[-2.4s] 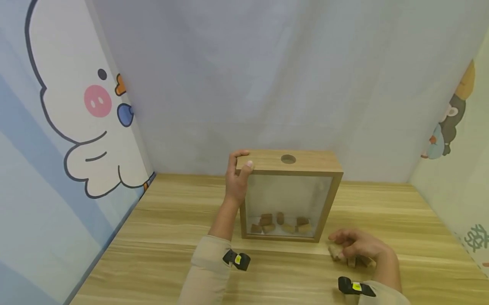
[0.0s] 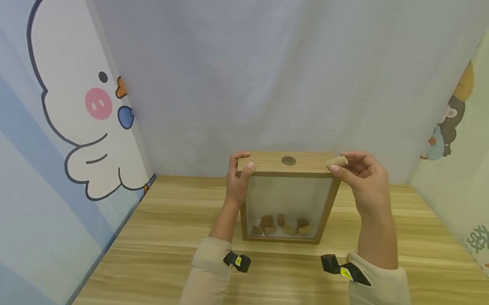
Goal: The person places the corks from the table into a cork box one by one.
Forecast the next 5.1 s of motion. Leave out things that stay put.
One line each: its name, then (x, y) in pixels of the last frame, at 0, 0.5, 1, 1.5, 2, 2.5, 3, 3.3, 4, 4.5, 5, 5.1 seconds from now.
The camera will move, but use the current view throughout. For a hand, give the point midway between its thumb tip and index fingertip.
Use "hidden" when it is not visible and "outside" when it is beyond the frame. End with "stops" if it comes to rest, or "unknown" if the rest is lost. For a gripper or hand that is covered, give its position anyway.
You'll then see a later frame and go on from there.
tan wine cork: (337, 162) (310, 141) (290, 147) hidden hidden hidden hidden hidden hidden hidden hidden hidden
tan wine cork: (369, 260) (369, 260) (369, 260) (369, 260) (369, 260) (369, 260) (369, 260) (369, 260) (369, 260) (369, 257) (365, 250) (363, 244)
right hand: (328, 162) (299, 143) (283, 148) (305, 160) (337, 189) (347, 216) (358, 233) (364, 238) (362, 247) (360, 252) (357, 242) (355, 237)

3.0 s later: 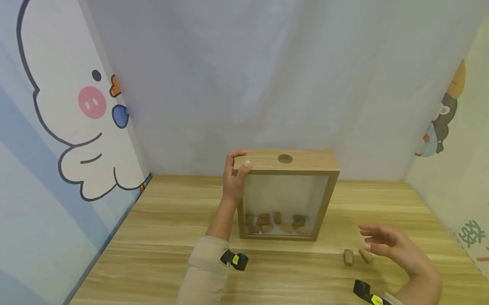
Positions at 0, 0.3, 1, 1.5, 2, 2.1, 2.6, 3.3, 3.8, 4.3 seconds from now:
tan wine cork: (366, 255) (366, 255) (366, 255) (365, 253) (362, 246) (360, 241) (348, 219) (355, 182) (333, 160) (298, 145)
right hand: (354, 230) (360, 234) (357, 243) (356, 248) (352, 238) (350, 233) (338, 210) (348, 182) (327, 162) (294, 145)

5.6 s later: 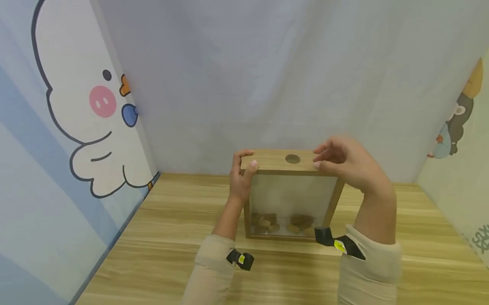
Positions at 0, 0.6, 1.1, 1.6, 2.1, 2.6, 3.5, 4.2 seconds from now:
tan wine cork: (356, 259) (356, 259) (356, 259) (356, 259) (357, 259) (358, 258) (342, 217) (349, 183)
right hand: (308, 159) (333, 202) (348, 224) (352, 242) (348, 251) (350, 252) (333, 214) (336, 183)

